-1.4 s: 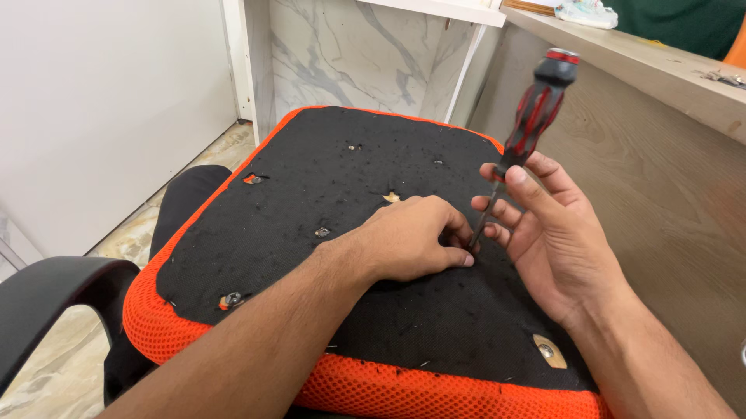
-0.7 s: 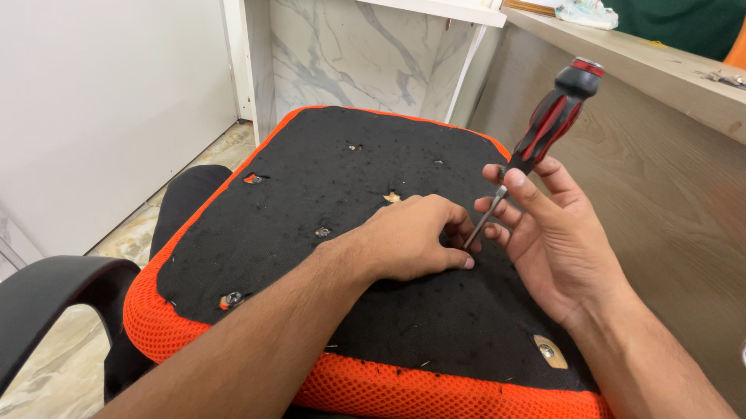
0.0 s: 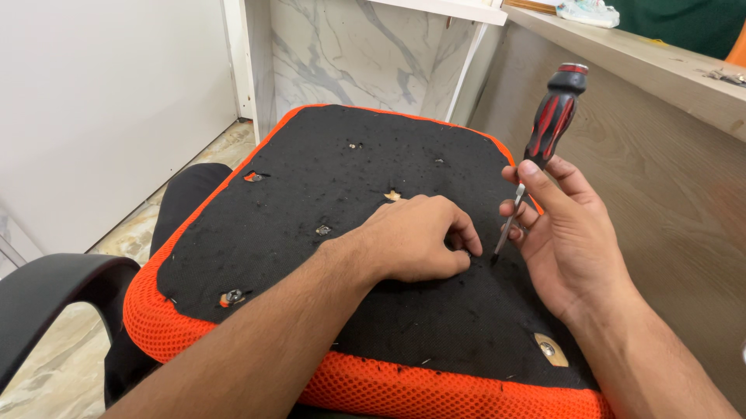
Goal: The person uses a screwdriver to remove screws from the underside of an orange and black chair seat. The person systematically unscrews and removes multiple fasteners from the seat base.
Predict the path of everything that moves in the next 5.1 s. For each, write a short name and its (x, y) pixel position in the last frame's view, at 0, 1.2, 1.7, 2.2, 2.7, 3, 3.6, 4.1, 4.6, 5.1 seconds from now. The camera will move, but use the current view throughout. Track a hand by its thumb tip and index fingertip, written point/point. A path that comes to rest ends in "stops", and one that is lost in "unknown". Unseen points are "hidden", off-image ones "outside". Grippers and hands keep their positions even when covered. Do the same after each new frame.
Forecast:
red and black screwdriver: (539, 155) (518, 154) (526, 155) (481, 175) (473, 220) (473, 224) (514, 194) (600, 166) (607, 170) (677, 193)
small dark screw: (469, 256) (483, 219) (464, 230) (459, 202) (469, 193) (466, 201) hidden hidden hidden hidden
left hand: (459, 263)/(466, 254) (478, 227)/(470, 222) (457, 237)/(472, 220) (464, 213)/(473, 197) (468, 202)/(458, 182) (464, 212)/(464, 185) (443, 234)/(447, 224) (510, 269)/(498, 230) (544, 261)/(524, 217) (529, 260)/(526, 226)
right hand: (530, 169)/(535, 165) (518, 169)/(511, 163) (521, 172)/(518, 168) (489, 193)/(489, 168) (479, 205)/(473, 205) (480, 202)/(470, 204) (522, 184)/(526, 184) (589, 169)/(641, 152) (584, 168)/(635, 158) (669, 158)/(656, 175)

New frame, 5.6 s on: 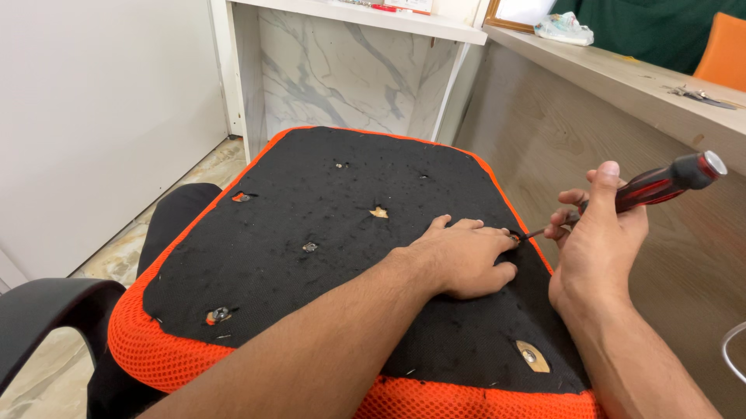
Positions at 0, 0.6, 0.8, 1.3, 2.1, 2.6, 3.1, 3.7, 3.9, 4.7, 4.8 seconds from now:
red and black screwdriver: (625, 198) (618, 198) (619, 200) (599, 196) (610, 195) (605, 186) (589, 173) stops
left hand: (510, 275)/(514, 241) (502, 267)/(491, 232) (438, 221)/(432, 201) (473, 254)/(463, 223) (525, 274)/(506, 232) (514, 246)/(524, 220) (519, 233)/(530, 225) (523, 233)/(522, 226) (525, 234)/(519, 226) (522, 231)/(531, 222) (522, 230)/(529, 221)
right hand: (612, 164)/(595, 180) (591, 175)/(590, 181) (595, 175)/(593, 183) (568, 178)/(567, 178) (581, 176)/(578, 180) (570, 171)/(581, 162) (555, 161)/(561, 152) (548, 174)/(576, 159) (552, 174)/(573, 160) (557, 173)/(551, 173) (560, 172)/(558, 171)

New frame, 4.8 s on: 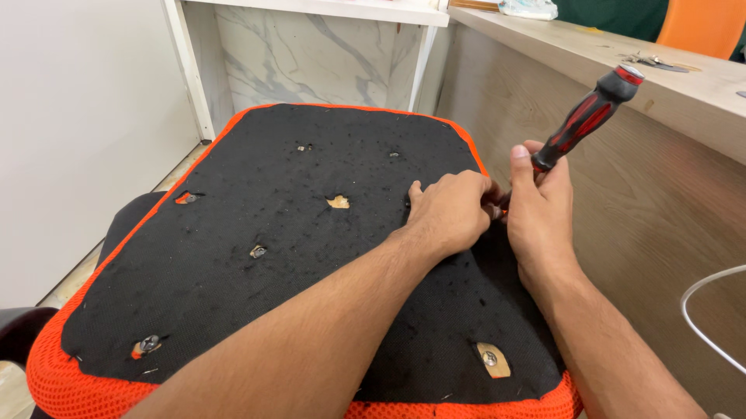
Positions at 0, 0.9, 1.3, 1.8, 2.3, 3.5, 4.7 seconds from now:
red and black screwdriver: (552, 150) (531, 139) (530, 138) (536, 141) (535, 137) (522, 133) (538, 136)

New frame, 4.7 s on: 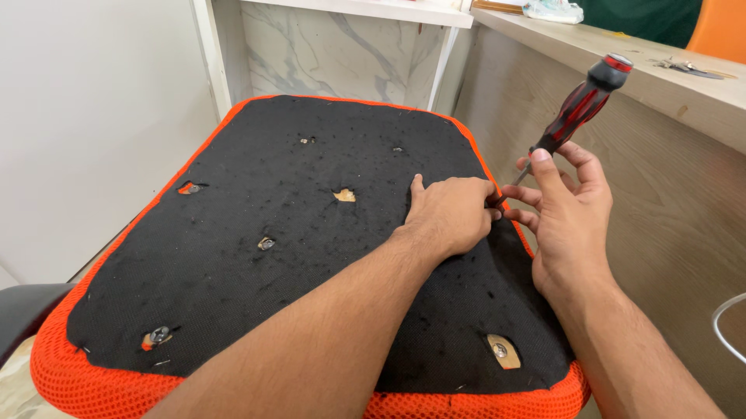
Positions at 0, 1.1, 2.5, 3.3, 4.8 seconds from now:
right hand: (538, 154)/(548, 147) (543, 147)/(556, 147) (532, 154)/(557, 138) (521, 155)/(546, 143) (546, 149)/(565, 144)

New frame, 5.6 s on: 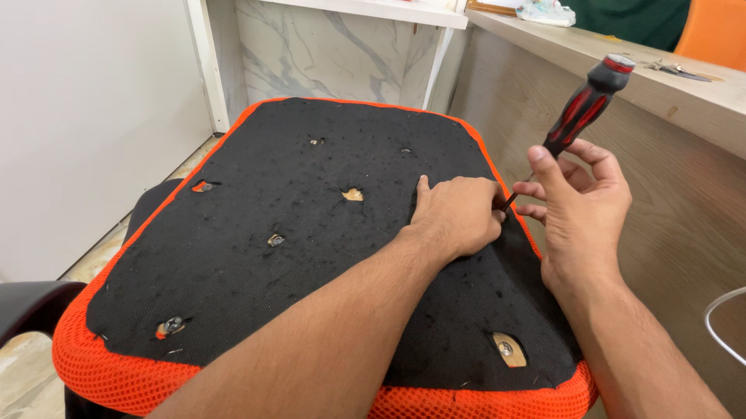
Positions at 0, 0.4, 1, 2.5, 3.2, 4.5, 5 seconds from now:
right hand: (533, 150)/(559, 146) (540, 151)/(558, 138) (549, 153)/(563, 146) (540, 153)/(564, 144) (534, 150)/(559, 145) (529, 149)/(562, 144) (541, 152)/(583, 137)

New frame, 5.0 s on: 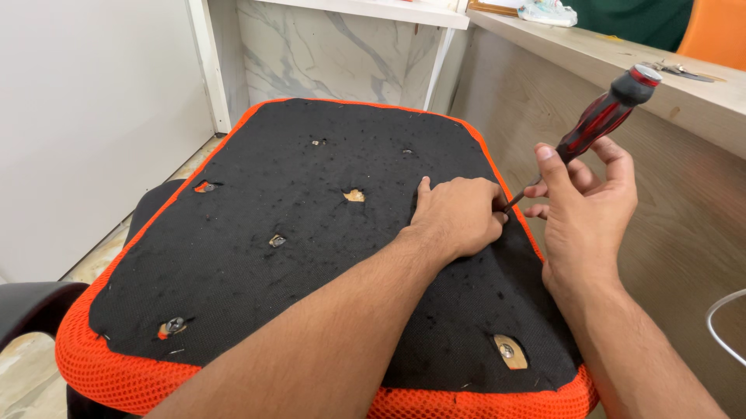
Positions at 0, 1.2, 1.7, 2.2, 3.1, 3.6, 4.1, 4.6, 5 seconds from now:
red and black screwdriver: (570, 147) (568, 142) (563, 141) (558, 140) (557, 142) (553, 141) (555, 143) (563, 143) (562, 148)
right hand: (542, 154)/(584, 138) (559, 153)/(576, 147) (552, 152)/(572, 146) (557, 150)/(571, 146) (542, 153)/(565, 143) (539, 153)/(561, 138) (540, 156)/(567, 142) (546, 154)/(580, 140) (537, 153)/(563, 145)

